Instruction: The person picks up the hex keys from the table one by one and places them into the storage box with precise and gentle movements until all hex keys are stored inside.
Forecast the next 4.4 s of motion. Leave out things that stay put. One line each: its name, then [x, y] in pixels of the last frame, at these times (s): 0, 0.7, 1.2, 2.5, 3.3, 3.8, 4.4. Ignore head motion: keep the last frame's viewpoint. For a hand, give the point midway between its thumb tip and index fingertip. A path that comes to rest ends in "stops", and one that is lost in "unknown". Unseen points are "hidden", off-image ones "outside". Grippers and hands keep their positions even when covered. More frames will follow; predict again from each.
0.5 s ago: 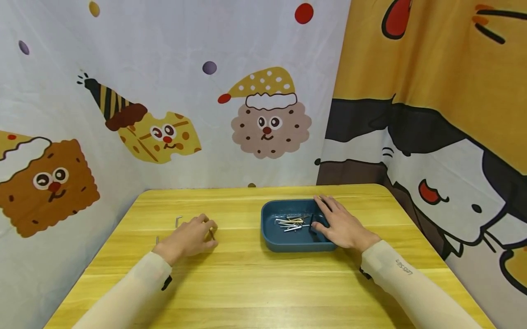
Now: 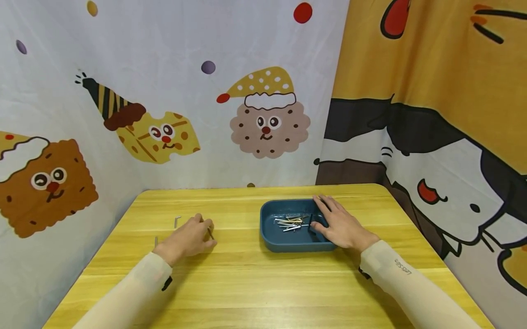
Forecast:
brass-colored hex key: [211, 234] [210, 235] [211, 235] [226, 225] [244, 213] [260, 209] [279, 204]
left hand: [216, 240] [213, 241] [213, 241] [229, 227] [248, 216] [265, 210] [284, 207]

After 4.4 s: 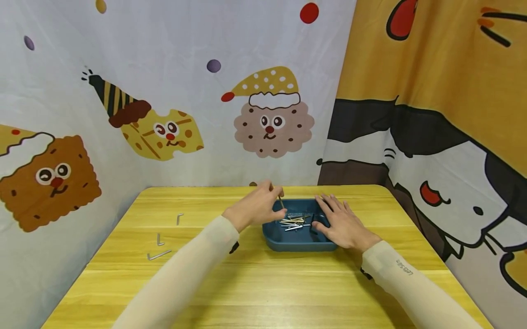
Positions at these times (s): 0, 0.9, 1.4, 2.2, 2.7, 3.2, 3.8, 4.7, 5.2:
brass-colored hex key: [282, 204] hidden hidden [303, 226] stops
left hand: [287, 206] [304, 213] [307, 218] [296, 217] [273, 221] [239, 234] [193, 251] [175, 254] [169, 255]

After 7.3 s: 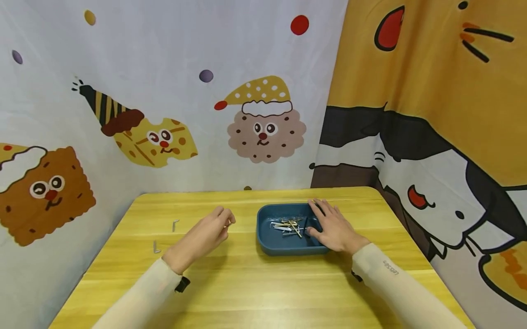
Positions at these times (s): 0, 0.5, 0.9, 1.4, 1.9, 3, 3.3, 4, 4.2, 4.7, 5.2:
long silver hex key: [226, 228] [242, 221] [255, 214] [272, 212] [286, 213] hidden hidden hidden hidden hidden hidden
left hand: [231, 227] [246, 221] [259, 216] [276, 213] [289, 215] [304, 222] [303, 220] [266, 209] [247, 206] [209, 208] [184, 217]

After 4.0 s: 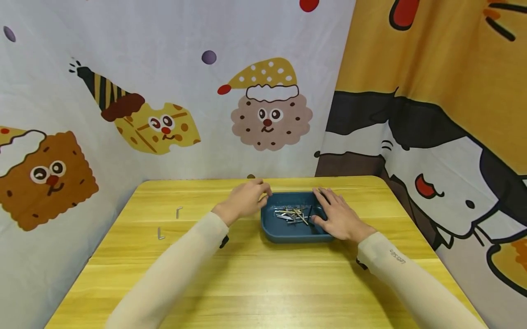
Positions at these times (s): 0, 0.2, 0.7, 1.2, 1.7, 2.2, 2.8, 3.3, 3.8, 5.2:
small silver hex key: [178, 212] [178, 212] hidden hidden hidden hidden hidden hidden hidden [216, 203]
left hand: [270, 198] [251, 195] [212, 197] [187, 206] [181, 211] [179, 213] [179, 213] [180, 213] [183, 211] [217, 203]

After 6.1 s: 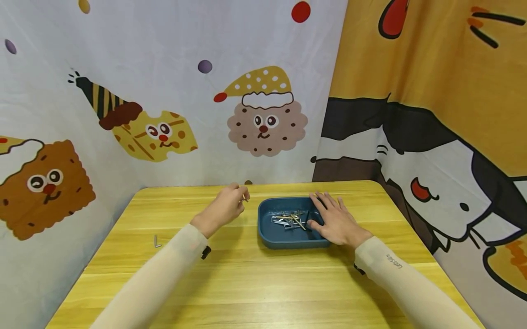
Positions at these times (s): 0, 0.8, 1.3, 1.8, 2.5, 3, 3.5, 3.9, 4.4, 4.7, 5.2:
small silver hex key: [243, 201] [270, 199] [286, 201] [297, 205] hidden hidden hidden hidden hidden hidden hidden
left hand: [245, 203] [276, 200] [290, 203] [300, 208] [303, 209] [304, 204] [292, 205] [274, 208] [254, 211] [243, 214] [222, 223]

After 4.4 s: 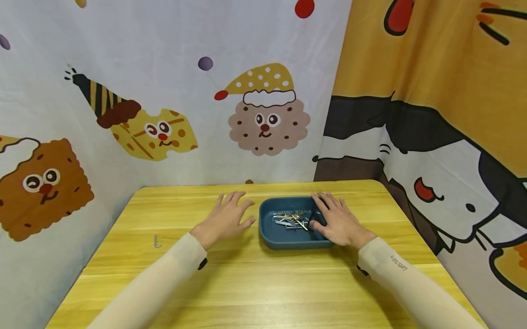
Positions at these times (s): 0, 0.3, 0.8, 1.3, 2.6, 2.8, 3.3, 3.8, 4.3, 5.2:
short silver hex key: [156, 242] [156, 242] [156, 242] [156, 242] [156, 242] [156, 242] [155, 241] [156, 240] [156, 240] [184, 231]
left hand: [255, 212] [245, 215] [223, 223] [198, 231] [163, 245] [163, 244] [163, 244] [163, 246] [163, 245] [188, 234]

